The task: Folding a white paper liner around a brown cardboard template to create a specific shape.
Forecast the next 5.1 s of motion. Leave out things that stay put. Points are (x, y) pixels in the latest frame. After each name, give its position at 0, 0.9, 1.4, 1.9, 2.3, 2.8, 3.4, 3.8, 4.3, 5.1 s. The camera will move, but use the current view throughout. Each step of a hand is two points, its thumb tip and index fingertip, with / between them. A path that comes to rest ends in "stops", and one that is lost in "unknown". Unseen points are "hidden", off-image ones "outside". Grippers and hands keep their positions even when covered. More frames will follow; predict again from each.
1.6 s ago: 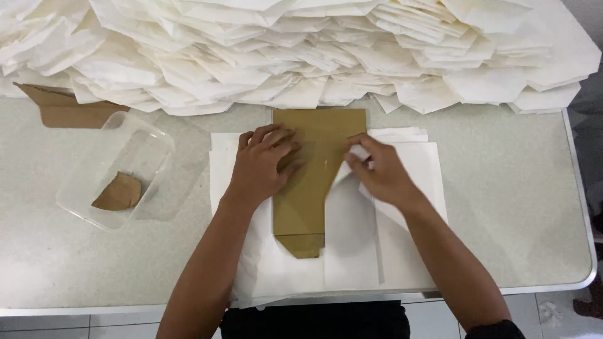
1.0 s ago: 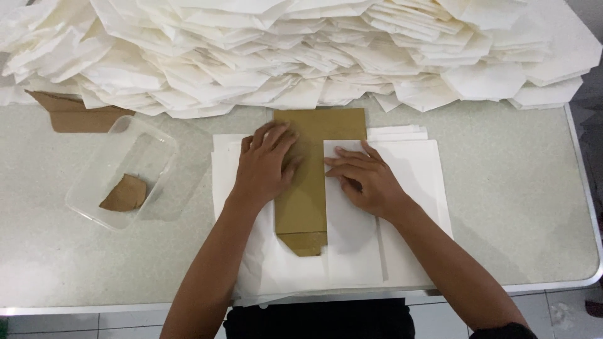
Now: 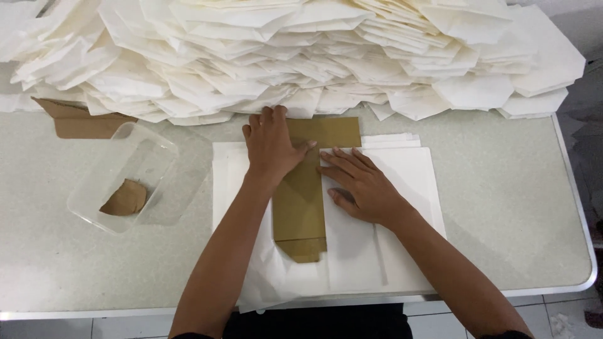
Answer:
white paper liner sheet: (314, 223) (309, 223) (305, 225) (306, 226) (310, 224) (320, 224) (324, 224) stops
left hand: (306, 147)/(284, 115) (255, 178)/(238, 160) (240, 175)/(221, 169) (257, 158)/(247, 154) (277, 159)/(276, 174) (304, 160)/(307, 165) (315, 202)/(309, 172) (314, 224)/(295, 182) (277, 299)/(287, 304) (283, 179)/(278, 167)
right hand: (330, 191)/(319, 172) (329, 191)/(319, 171) (327, 194)/(333, 155) (326, 195)/(327, 160) (326, 194)/(326, 158) (326, 196)/(326, 158) (336, 179)/(323, 165) (317, 168)/(319, 151) (319, 170)/(316, 152) (316, 173)/(343, 132)

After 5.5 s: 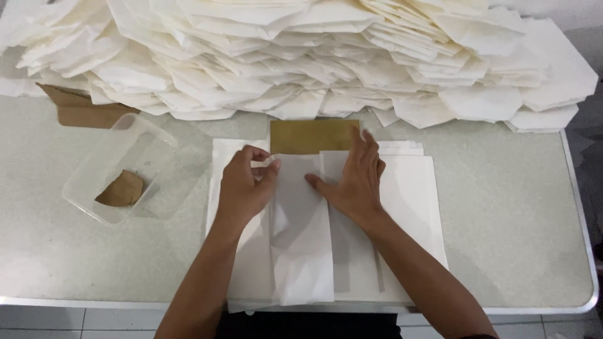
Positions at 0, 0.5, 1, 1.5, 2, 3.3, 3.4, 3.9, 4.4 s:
brown folding cardboard template: (318, 191) (324, 191) (315, 193) (316, 196) (319, 195) (332, 184) (326, 193) (323, 203) (314, 201)
white paper liner sheet: (322, 226) (327, 227) (315, 231) (317, 235) (319, 233) (327, 221) (322, 231) (324, 240) (317, 238)
left hand: (277, 162)/(267, 158) (282, 168)/(263, 149) (282, 159)/(274, 146) (283, 153)/(275, 140) (294, 157)/(275, 141) (274, 270)/(282, 223) (281, 227)/(279, 198) (278, 170)/(282, 169) (282, 178)/(276, 166)
right hand: (306, 178)/(352, 128) (311, 178)/(381, 119) (347, 156)/(376, 124) (336, 162)/(358, 128) (332, 159)/(364, 130) (344, 153)/(368, 128) (328, 159)/(356, 134) (328, 169)/(353, 144) (310, 178)/(347, 133)

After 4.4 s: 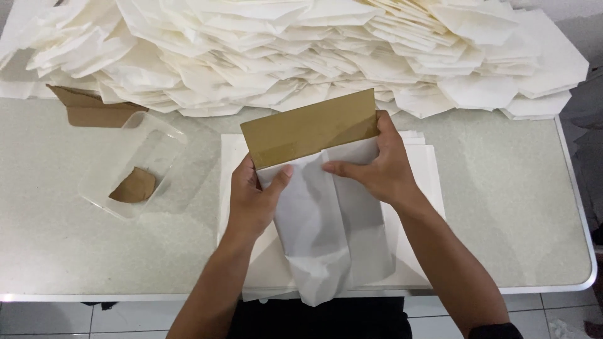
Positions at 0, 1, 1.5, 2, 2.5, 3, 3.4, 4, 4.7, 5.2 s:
brown folding cardboard template: (324, 188) (316, 204) (299, 203) (318, 209) stops
white paper liner sheet: (330, 222) (337, 173) (316, 170) stops
left hand: (293, 166)/(286, 156) (259, 164)/(280, 183) (286, 174)/(281, 174) (298, 194)/(278, 179) (311, 210)/(310, 181) (308, 187)/(305, 173) (309, 187)/(320, 169) (313, 193)/(323, 192) (316, 212)/(324, 198) (313, 211)/(322, 200)
right hand: (321, 165)/(354, 121) (274, 218)/(234, 181) (251, 226)/(223, 218) (298, 210)/(316, 172) (331, 193)/(321, 174) (327, 201)/(312, 184) (320, 215)/(319, 209) (325, 284)/(317, 259) (321, 255)/(318, 244) (327, 139)/(330, 111)

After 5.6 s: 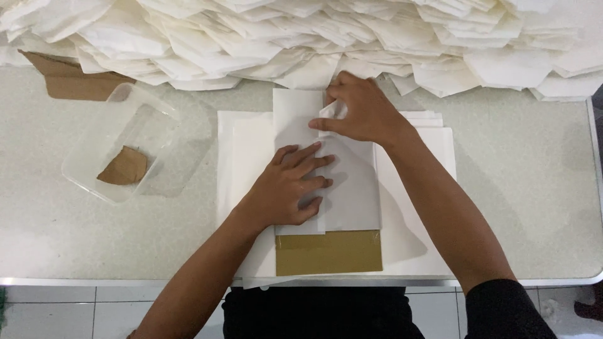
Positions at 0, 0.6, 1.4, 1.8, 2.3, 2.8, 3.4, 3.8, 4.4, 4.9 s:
brown folding cardboard template: (327, 193) (327, 193) (327, 193) (327, 193) (327, 193) (327, 193) (327, 193) (327, 193) (330, 190) (332, 209)
white paper liner sheet: (326, 160) (324, 160) (323, 159) (324, 161) (326, 159) (326, 162) (326, 162) (326, 162) (333, 162) (323, 172)
left hand: (319, 199)/(328, 187) (319, 199)/(327, 186) (318, 196)/(327, 183) (323, 213)/(328, 174) (311, 226)/(326, 209) (229, 223)/(204, 199) (304, 208)/(283, 137) (305, 206)/(283, 142) (305, 206)/(277, 131) (301, 245)/(283, 232)
right hand: (311, 123)/(329, 110) (311, 130)/(312, 106) (323, 242)/(328, 219) (336, 243)/(333, 209) (338, 232)/(330, 223) (444, 202)/(450, 195) (365, 173)/(364, 133) (366, 167)/(367, 136) (370, 169)/(376, 138) (439, 140)/(459, 114)

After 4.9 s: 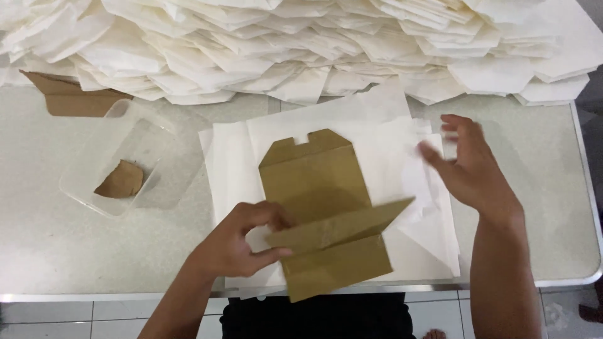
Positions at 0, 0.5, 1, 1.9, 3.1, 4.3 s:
brown folding cardboard template: (323, 215) (322, 236) stops
white paper liner sheet: (313, 179) (320, 169) (321, 167) (309, 167) (304, 167) (314, 169)
left hand: (293, 251)/(275, 238) (251, 334)/(298, 277) (315, 231)/(314, 185) (308, 223)/(315, 175) (287, 174)/(269, 134) (279, 165)/(264, 138)
right hand: (424, 145)/(443, 120) (396, 169)/(426, 133) (400, 157)/(434, 121) (323, 196)/(318, 166) (316, 148)/(312, 131) (311, 158)/(310, 126)

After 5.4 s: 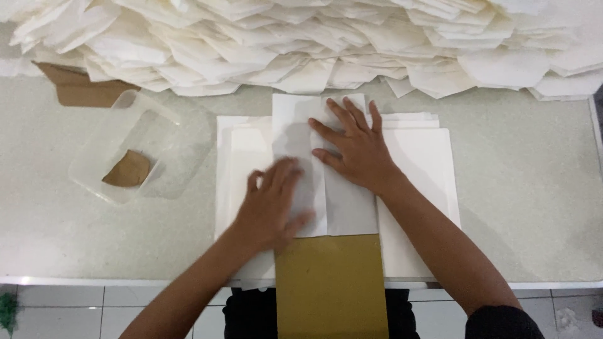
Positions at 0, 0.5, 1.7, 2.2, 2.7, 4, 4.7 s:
brown folding cardboard template: (327, 232) (327, 232) (328, 202) (326, 199) (326, 199) (324, 204) (319, 176)
white paper liner sheet: (324, 166) (323, 166) (322, 162) (322, 162) (322, 162) (319, 168) (300, 140)
left hand: (311, 213)/(302, 174) (282, 141)/(277, 111) (279, 210)/(271, 158) (279, 200)/(293, 170) (296, 148)/(292, 110) (291, 185)/(258, 153) (289, 186)/(284, 178)
right hand: (313, 150)/(311, 124) (312, 151)/(315, 112) (360, 110)/(342, 106) (340, 125)/(344, 116) (338, 129)/(347, 115) (354, 139)/(378, 107) (378, 130)/(371, 121)

